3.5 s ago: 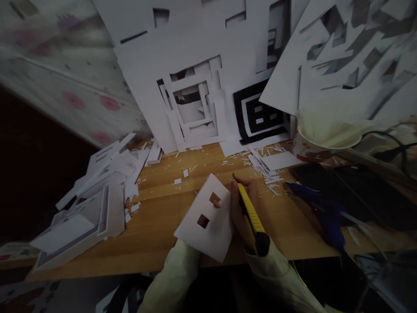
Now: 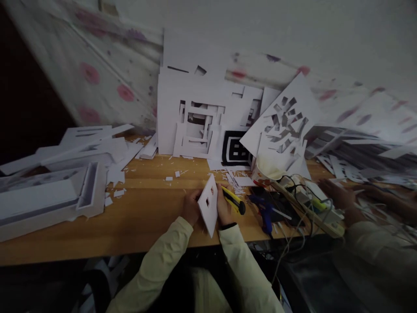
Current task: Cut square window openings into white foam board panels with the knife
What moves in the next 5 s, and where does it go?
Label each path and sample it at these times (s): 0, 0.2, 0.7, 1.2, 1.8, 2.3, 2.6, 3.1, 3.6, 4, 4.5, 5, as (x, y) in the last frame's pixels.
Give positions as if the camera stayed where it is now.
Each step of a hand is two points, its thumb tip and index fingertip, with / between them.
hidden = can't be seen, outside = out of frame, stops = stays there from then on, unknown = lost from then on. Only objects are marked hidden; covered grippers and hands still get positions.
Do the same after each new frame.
white foam panel with two square windows: (208, 205) (208, 206) (210, 206) (211, 186) (223, 159) (220, 159) (220, 158) (218, 158) (213, 151) (212, 147) (209, 175) (209, 181)
yellow and black utility knife: (233, 199) (232, 199) (231, 198) (243, 197) (268, 193) (260, 191) (261, 188) (261, 183) (254, 183) (267, 180) (252, 195) (237, 190)
left hand: (208, 196)/(211, 196) (207, 198)/(210, 197) (212, 201)/(210, 198) (210, 189)/(209, 186) (218, 166)/(220, 171) (214, 163)/(215, 173) (213, 162)/(216, 176) (213, 163)/(219, 174) (209, 161)/(214, 168) (211, 155)/(209, 161) (206, 174)/(199, 163) (214, 167)/(209, 170)

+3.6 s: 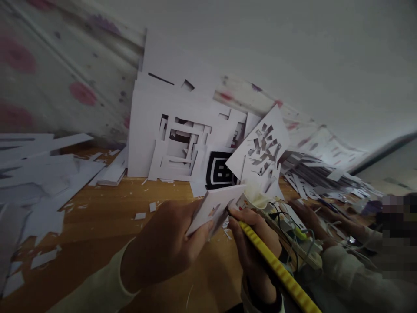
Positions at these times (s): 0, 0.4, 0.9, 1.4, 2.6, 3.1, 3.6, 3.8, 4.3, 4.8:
white foam panel with two square windows: (215, 210) (213, 203) (196, 213) (194, 215) (186, 229) stops
yellow and black utility knife: (274, 263) (283, 250) (250, 246) (229, 231) hidden (221, 235) (218, 233) (218, 233) (215, 226) (212, 219)
left hand: (207, 221)/(212, 228) (207, 207)/(204, 213) (190, 209)/(181, 192) (198, 193)/(193, 196) (196, 198)/(192, 202) stops
right hand: (231, 218)/(230, 215) (271, 224)/(265, 222) (237, 209)/(232, 215) (215, 203)/(213, 207) unknown

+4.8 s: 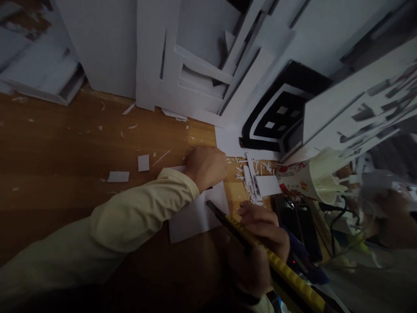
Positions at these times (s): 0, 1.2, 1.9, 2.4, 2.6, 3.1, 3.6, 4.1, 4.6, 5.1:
yellow and black utility knife: (270, 261) (270, 292) (296, 271) hidden outside outside outside outside outside outside
left hand: (222, 160)/(214, 162) (220, 160)/(213, 163) (222, 161)/(214, 163) (221, 161)/(214, 163) (223, 160)/(213, 162) (227, 160)/(217, 162) (229, 164)/(221, 165) (227, 164)/(221, 166) (226, 167)/(221, 170) unknown
right hand: (256, 241)/(243, 232) (268, 277)/(255, 294) (264, 243)/(261, 255) outside outside (293, 293)/(258, 291) (294, 296)/(257, 294) (284, 295)/(252, 292) (265, 298)/(245, 292) (262, 287)/(245, 291)

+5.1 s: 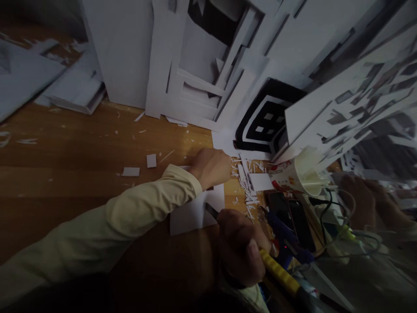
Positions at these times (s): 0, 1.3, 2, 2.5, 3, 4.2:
white foam panel with two square windows: (195, 205) (195, 205) (195, 205) (195, 205) (195, 205) (223, 216)
yellow and black utility knife: (268, 263) (274, 250) (276, 246) (283, 243) hidden outside
right hand: (249, 244)/(238, 254) (247, 226)/(242, 247) (247, 225)/(245, 247) (256, 214)/(247, 236) unknown

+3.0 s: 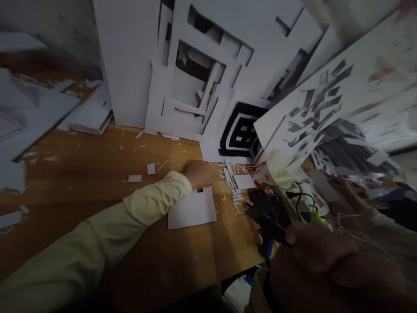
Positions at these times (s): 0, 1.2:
white foam panel with two square windows: (192, 204) (213, 209)
yellow and black utility knife: (326, 259) outside
left hand: (212, 173)/(208, 177) (214, 201)/(201, 182)
right hand: (387, 285)/(335, 286) (306, 306)/(284, 276)

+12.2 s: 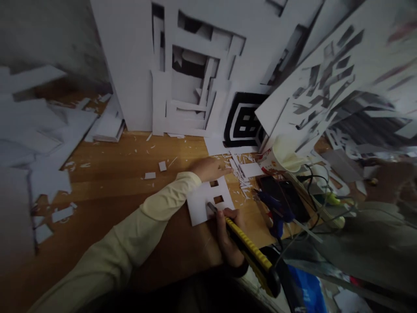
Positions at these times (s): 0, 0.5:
white foam panel with two square windows: (208, 197) (220, 190)
yellow and black utility knife: (246, 245) (253, 259)
left hand: (230, 170)/(216, 175) (221, 203)/(214, 201)
right hand: (218, 212)/(220, 217) (229, 217)/(232, 217)

